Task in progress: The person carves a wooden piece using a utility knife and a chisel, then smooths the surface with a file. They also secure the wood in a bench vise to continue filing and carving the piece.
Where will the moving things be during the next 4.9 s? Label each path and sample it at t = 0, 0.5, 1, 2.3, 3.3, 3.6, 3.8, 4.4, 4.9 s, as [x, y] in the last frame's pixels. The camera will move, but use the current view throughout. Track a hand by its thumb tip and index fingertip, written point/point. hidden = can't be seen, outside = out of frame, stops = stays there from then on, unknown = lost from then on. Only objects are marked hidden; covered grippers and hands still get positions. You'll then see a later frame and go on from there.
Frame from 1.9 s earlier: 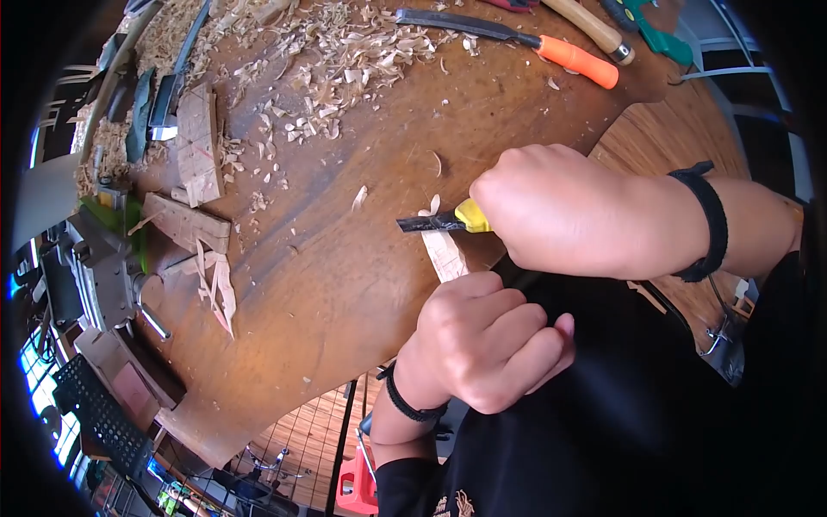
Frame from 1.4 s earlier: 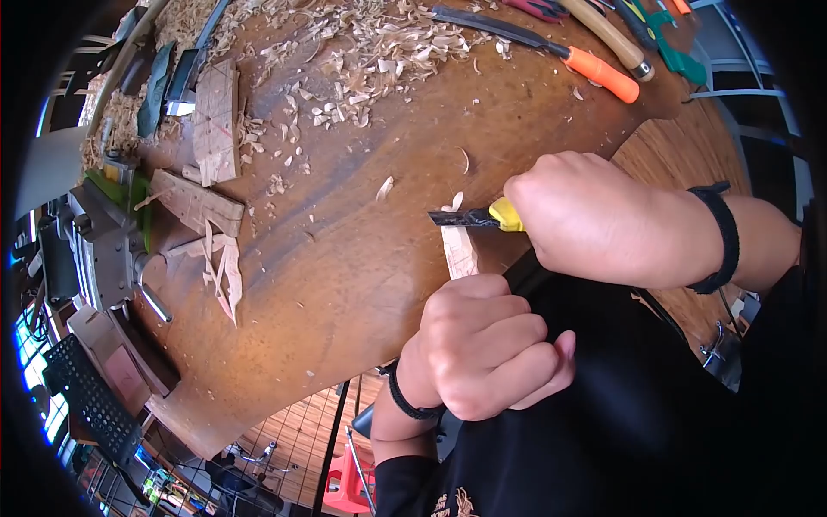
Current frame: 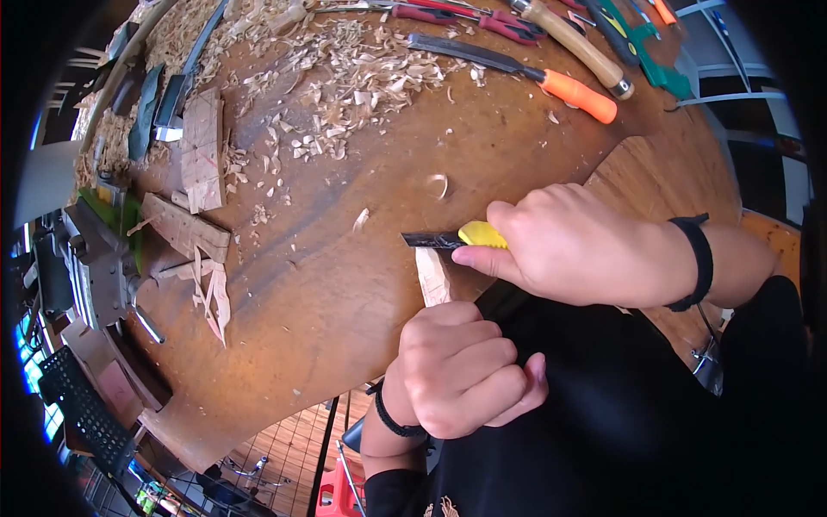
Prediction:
yellow utility knife: [482, 237] [516, 262] [489, 258] [495, 256] [496, 254] [510, 252] [484, 250] [484, 245] [496, 242]
left hand: [533, 344]/[482, 387] [535, 338]/[493, 382] [529, 345]/[486, 382] [540, 336]/[497, 380] [536, 328]/[500, 374] [538, 334]/[495, 378] [536, 336]/[492, 380] [533, 339]/[486, 382] [529, 340]/[482, 383]
right hand: [469, 261]/[520, 244] [514, 295]/[566, 255] [486, 290]/[537, 253] [552, 254]/[542, 240] [546, 262]/[541, 252] [553, 244]/[549, 239] [539, 243]/[530, 236] [538, 244]/[531, 235] [548, 247]/[538, 238]

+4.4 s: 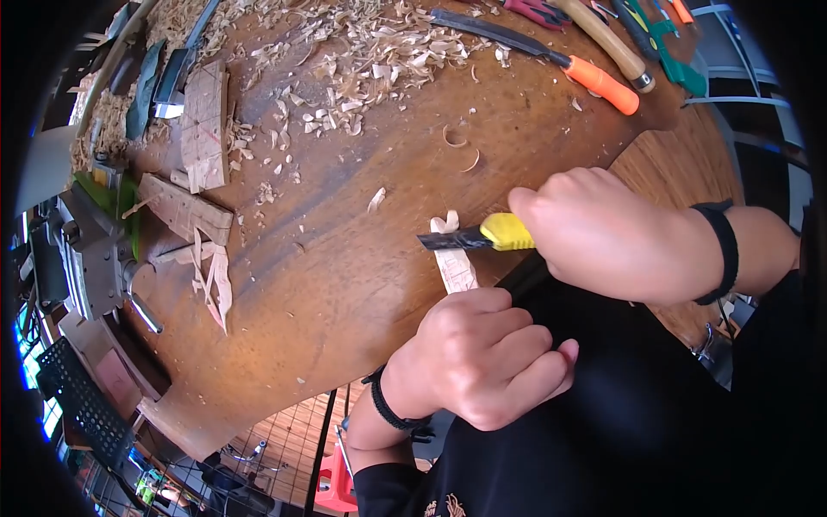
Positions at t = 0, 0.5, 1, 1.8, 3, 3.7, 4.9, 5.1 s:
yellow utility knife: [503, 231] [515, 228] [494, 225] [514, 223] [512, 211] [594, 116] [602, 127] [593, 128]
fish-shaped wooden piece: [459, 277] [455, 278] [461, 280] [456, 283] [507, 278] [583, 195] stops
curled wood shaving: hidden hidden hidden hidden [439, 202] [449, 193] [415, 122] [409, 110]
left hand: [555, 331]/[509, 376] [551, 332]/[504, 376] [553, 329]/[507, 375] [549, 330]/[502, 378] [606, 321]/[570, 358] [462, 213]/[429, 185] [477, 164]/[447, 175] [444, 114]/[418, 128]
right hand: [558, 233]/[551, 223] [568, 236]/[559, 226] [554, 236]/[544, 226] [568, 230]/[564, 225] [487, 262]/[500, 270] [572, 161]/[552, 178] [585, 173]/[564, 183] [577, 172]/[558, 183]

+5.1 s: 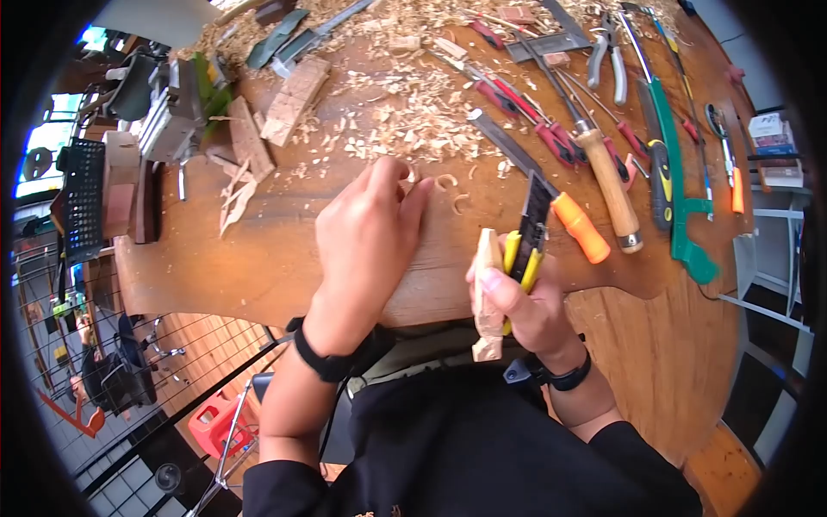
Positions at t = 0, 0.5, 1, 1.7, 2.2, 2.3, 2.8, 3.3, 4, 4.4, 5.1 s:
yellow utility knife: [525, 251] [511, 248] [432, 260] [393, 301] [392, 331] [386, 328] [400, 324] [411, 291] [390, 300] [401, 303] [390, 302]
fish-shaped wooden piece: [488, 296] [454, 286] [358, 307] [338, 294] [344, 282] [347, 283] [343, 282] [352, 286] [346, 291] stops
left hand: [427, 189]/[404, 189] [459, 324]/[445, 286] [326, 340]/[320, 300] [259, 383]/[310, 362] [252, 353]/[313, 353] [243, 344]/[298, 347] [261, 357]/[321, 354] [294, 365]/[345, 363] [264, 350]/[320, 360] [291, 350]/[325, 366] [256, 338]/[307, 358]
right hand: [484, 273]/[475, 276] [473, 256]/[469, 271] [404, 261]/[400, 280] [366, 303]/[408, 314] [361, 343]/[419, 349] [356, 340]/[414, 344] [371, 336]/[428, 341] [389, 301]/[439, 318] [369, 310]/[419, 323] [378, 313]/[429, 330] [368, 313]/[418, 330]

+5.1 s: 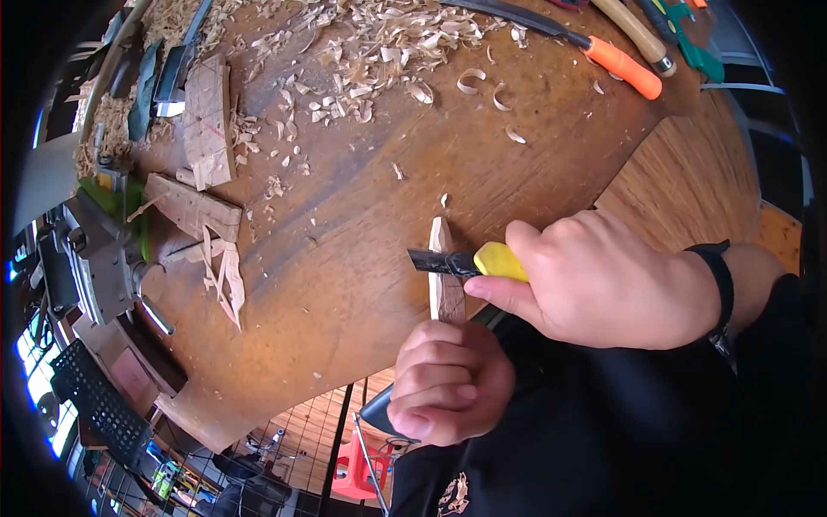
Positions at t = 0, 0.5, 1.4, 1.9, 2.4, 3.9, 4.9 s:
yellow utility knife: [496, 262] [511, 265] [503, 230] [498, 253] [503, 250] [538, 280] [512, 257]
fish-shaped wooden piece: [446, 288] [449, 296] [456, 295] [440, 290] [448, 292] [480, 300] [489, 293]
left hand: [390, 434]/[456, 399] [385, 425]/[445, 398] [414, 426]/[459, 396] [352, 418]/[420, 393] [350, 412]/[421, 391] [531, 387]/[516, 381] [544, 370]/[525, 375]
right hand: [483, 293]/[545, 272] [497, 294]/[554, 276] [484, 262]/[541, 239] [478, 283]/[539, 266] [481, 279]/[542, 265] [523, 311]/[573, 286] [496, 284]/[547, 270]

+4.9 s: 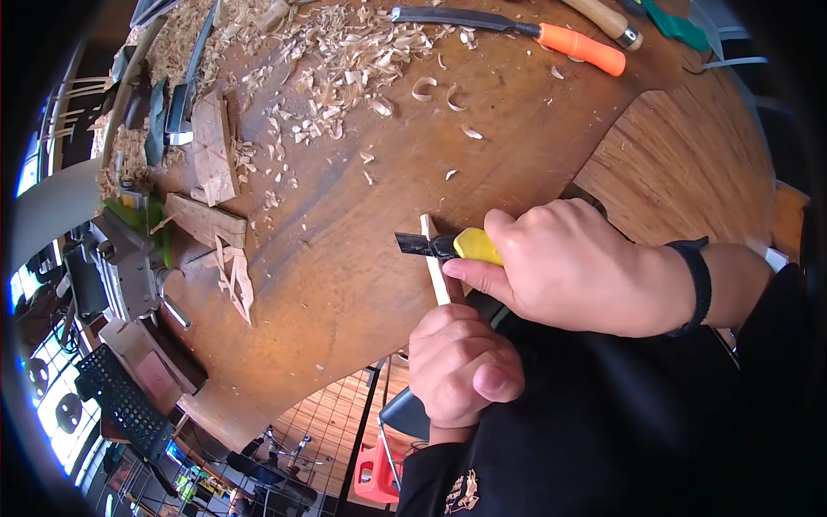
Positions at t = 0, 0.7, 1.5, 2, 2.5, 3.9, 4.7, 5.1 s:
yellow utility knife: [477, 247] [478, 261] [463, 220] [466, 209] [483, 176] [490, 166] [454, 241] [469, 246]
fish-shaped wooden piece: [443, 278] [421, 280] [406, 287] [414, 271] [412, 263] [400, 252] [420, 256] [422, 259]
left hand: [494, 350]/[489, 358] [368, 386]/[417, 375] [345, 353]/[371, 347] [435, 316]/[396, 324] [432, 309]/[407, 312] [412, 304]/[398, 273] [487, 310]/[422, 281] [523, 317]/[504, 328]
right hand: [458, 272]/[518, 258] [465, 287]/[523, 271] [454, 234]/[515, 252] [453, 264]/[485, 222] [457, 217]/[487, 195] [466, 214]/[501, 207] [453, 264]/[447, 229] [474, 268]/[473, 233]

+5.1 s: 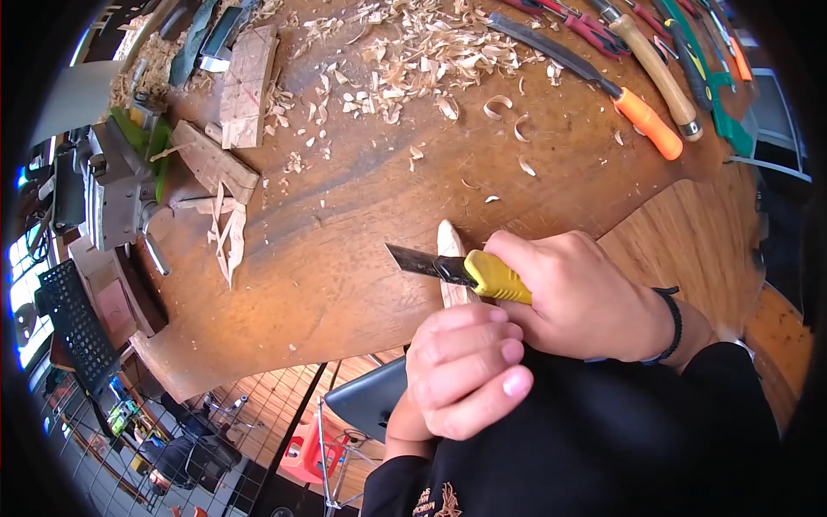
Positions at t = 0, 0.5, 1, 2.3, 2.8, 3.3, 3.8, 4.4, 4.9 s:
yellow utility knife: [492, 277] [516, 300] [552, 301] [547, 298] [524, 306] [507, 245] outside outside outside
fish-shaped wooden piece: [455, 283] [450, 291] [446, 308] [431, 318] [446, 301] [466, 338] [358, 29] [263, 24] [282, 30]
left hand: [533, 363]/[525, 374] [544, 382]/[545, 380] [545, 393]/[517, 395] [499, 384]/[464, 408] [523, 381]/[482, 401] [570, 415]/[539, 425] [436, 142]/[442, 121] [316, 74]/[354, 72] [341, 93]/[339, 72]
right hand: [491, 299]/[501, 266] [523, 312]/[525, 284] [558, 313]/[565, 290] [571, 305]/[577, 300] [548, 304]/[551, 296] [456, 276]/[457, 278] outside outside/[279, 21] [308, 12]/[277, 24]

